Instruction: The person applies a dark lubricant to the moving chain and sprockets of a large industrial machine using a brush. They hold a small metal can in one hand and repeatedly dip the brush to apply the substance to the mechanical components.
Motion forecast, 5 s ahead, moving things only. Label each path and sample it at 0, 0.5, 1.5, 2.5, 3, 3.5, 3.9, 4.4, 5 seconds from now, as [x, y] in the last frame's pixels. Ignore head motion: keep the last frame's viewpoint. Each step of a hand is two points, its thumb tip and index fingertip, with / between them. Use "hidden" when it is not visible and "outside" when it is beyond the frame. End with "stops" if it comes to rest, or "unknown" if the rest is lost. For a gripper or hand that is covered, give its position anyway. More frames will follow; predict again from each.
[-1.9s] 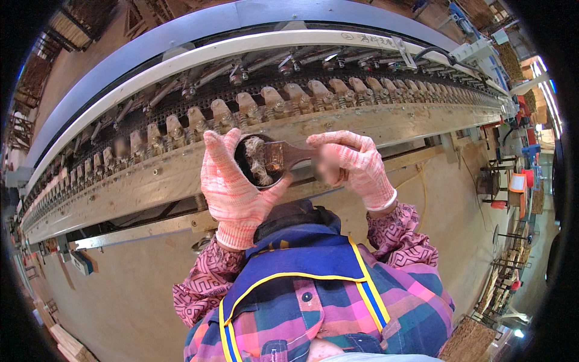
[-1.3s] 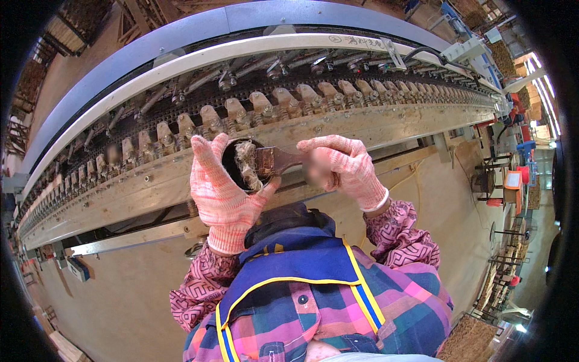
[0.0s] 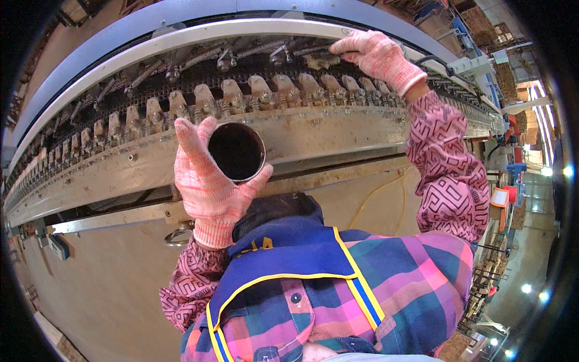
small metal can: [236, 152] [226, 151] [231, 157] [230, 159] [228, 160] [232, 160] [229, 163] [231, 160] [145, 197]
wooden-handled brush: [331, 58] [299, 60] [275, 58] [256, 66] [277, 56] [212, 68] [199, 72] [218, 65] [224, 61]
left hand: [261, 165]/[175, 119] [256, 164]/[165, 122] [260, 168]/[171, 127] [257, 170]/[173, 128] [261, 172]/[170, 132] [261, 173]/[176, 131] [256, 175]/[173, 134] [259, 173]/[179, 130] [185, 191]/[95, 197]
right hand: [343, 57]/[332, 48] [317, 58]/[307, 50] [277, 51]/[271, 44] [273, 66]/[269, 63] [282, 50]/[277, 46] [216, 73]/[217, 67] [206, 69]/[205, 64] [220, 54]/[218, 50] [229, 54]/[226, 53]

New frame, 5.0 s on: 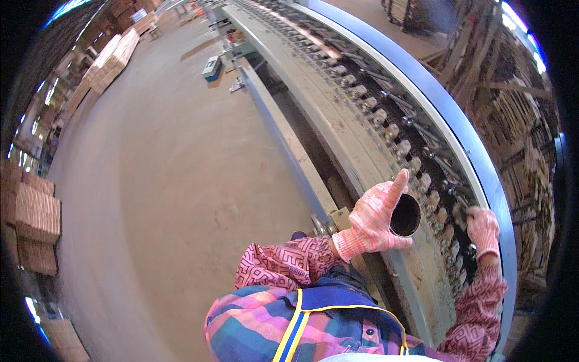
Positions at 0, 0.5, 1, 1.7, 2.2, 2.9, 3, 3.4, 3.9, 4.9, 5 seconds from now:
small metal can: [404, 215] [402, 198] [404, 196] [405, 190] [410, 213] [412, 218] [412, 218] [413, 222] [415, 222] [407, 198] [406, 195]
wooden-handled brush: [464, 215] [463, 213] [469, 212] [475, 221] [417, 227] [418, 237] [416, 242] [415, 245] [416, 244] [471, 224] [459, 214]
left hand: [406, 242]/[400, 167] [404, 222]/[402, 149] [405, 218]/[400, 148] [404, 215]/[403, 138] [396, 235]/[426, 167] [393, 241]/[437, 176] [395, 238]/[437, 175] [394, 240]/[440, 184] [393, 241]/[445, 182] [396, 229]/[414, 148] [396, 226]/[412, 144]
right hand: [470, 217]/[469, 214] [465, 221]/[465, 216] [476, 216]/[473, 215] [482, 229]/[481, 220] [421, 246]/[428, 231] [415, 263]/[428, 251] [414, 270]/[424, 257] [412, 274]/[423, 261] [412, 271]/[425, 260] [477, 230]/[478, 222] [464, 222]/[465, 216]

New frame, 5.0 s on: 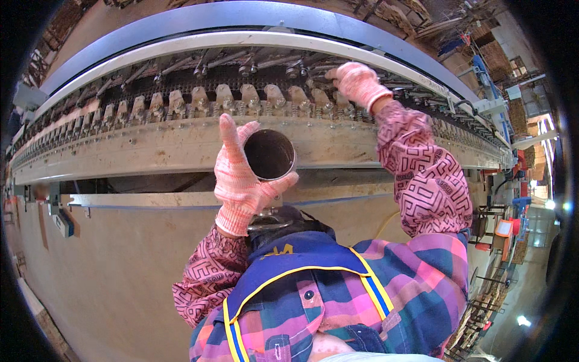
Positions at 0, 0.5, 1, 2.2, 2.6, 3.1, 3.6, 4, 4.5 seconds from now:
wooden-handled brush: [324, 81] [340, 77] [321, 79] [305, 68] [297, 69] [290, 72] [294, 71] [273, 76] [287, 69]
right hand: [335, 82]/[330, 76] [350, 73]/[343, 65] [332, 79]/[326, 71] [314, 70]/[307, 60] [310, 67]/[300, 57] [302, 65]/[291, 58] [307, 61]/[297, 56] [288, 73]/[280, 69] [294, 57]/[287, 56]

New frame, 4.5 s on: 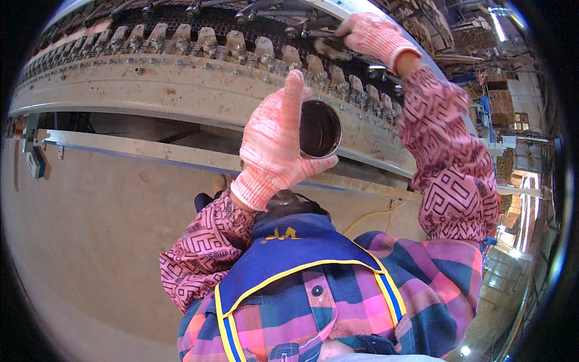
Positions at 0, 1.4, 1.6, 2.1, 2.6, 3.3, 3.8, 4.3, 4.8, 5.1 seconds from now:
small metal can: [318, 129] [170, 86] [172, 87] [171, 80] [176, 95] [161, 92] [162, 92] [167, 85] [189, 102] [192, 99]
wooden-handled brush: [336, 47] [352, 49] [332, 53] [347, 52] [341, 61] [363, 57] [342, 57] [271, 72] [215, 100] [216, 116]
left hand: [327, 157]/[293, 67] [210, 106]/[117, 59] [206, 105]/[117, 57] [202, 111]/[129, 40] [195, 131]/[158, 48] [183, 132]/[135, 47] [184, 131]/[134, 45] [187, 121]/[118, 41] [204, 142]/[136, 46] [211, 148]/[149, 47]
right hand: [350, 39]/[339, 35] [363, 50]/[351, 42] [348, 59]/[340, 50] [362, 54]/[355, 46] [348, 64]/[345, 59] [380, 65]/[375, 52] [357, 63]/[353, 59] [291, 112]/[298, 81] [225, 123]/[230, 91] [197, 118]/[213, 104]

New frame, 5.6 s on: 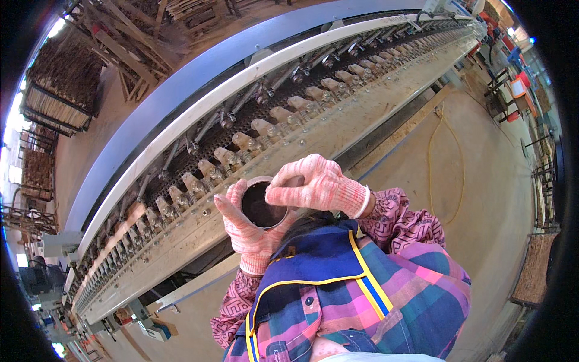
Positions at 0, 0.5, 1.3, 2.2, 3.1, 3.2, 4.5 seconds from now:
small metal can: [264, 204] [263, 204] [265, 199] [268, 192] stops
wooden-handled brush: [285, 186] [273, 196] [282, 191] [295, 83] [295, 92] [296, 90] [299, 88]
left hand: [297, 213]/[209, 200] [292, 213]/[209, 198] [294, 210]/[213, 193] [297, 204]/[223, 178] [300, 206]/[233, 177] [299, 205]/[232, 178] [298, 203]/[230, 172]
right hand: [272, 200]/[271, 188] [278, 187]/[279, 178] [292, 175]/[290, 172] [310, 81]/[302, 78] [318, 95]/[304, 91] [319, 93]/[304, 90] [315, 92]/[305, 86]

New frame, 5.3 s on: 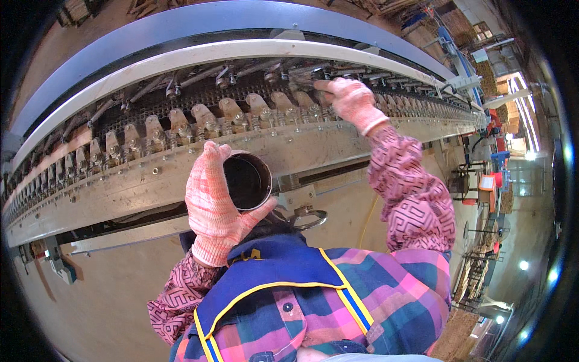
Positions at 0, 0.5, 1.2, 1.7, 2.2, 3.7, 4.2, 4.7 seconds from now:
small metal can: [246, 181] [249, 182] [251, 184] [257, 184] [254, 185] [259, 189] stops
wooden-handled brush: [311, 84] [306, 84] [271, 86] [283, 79] [280, 84] [280, 86] [295, 77] [273, 89]
left hand: [266, 202]/[211, 142] [268, 203]/[210, 144] [267, 205]/[213, 144] [270, 207]/[222, 145] [269, 207]/[222, 146] [275, 212]/[234, 150] [274, 210]/[236, 147] [277, 211]/[238, 146]
right hand: [327, 95]/[317, 84] [329, 98]/[320, 86] [290, 97]/[278, 86] [301, 93]/[292, 80] [296, 96]/[286, 83] [295, 98]/[292, 83] [310, 87]/[306, 73] [288, 100]/[287, 88]

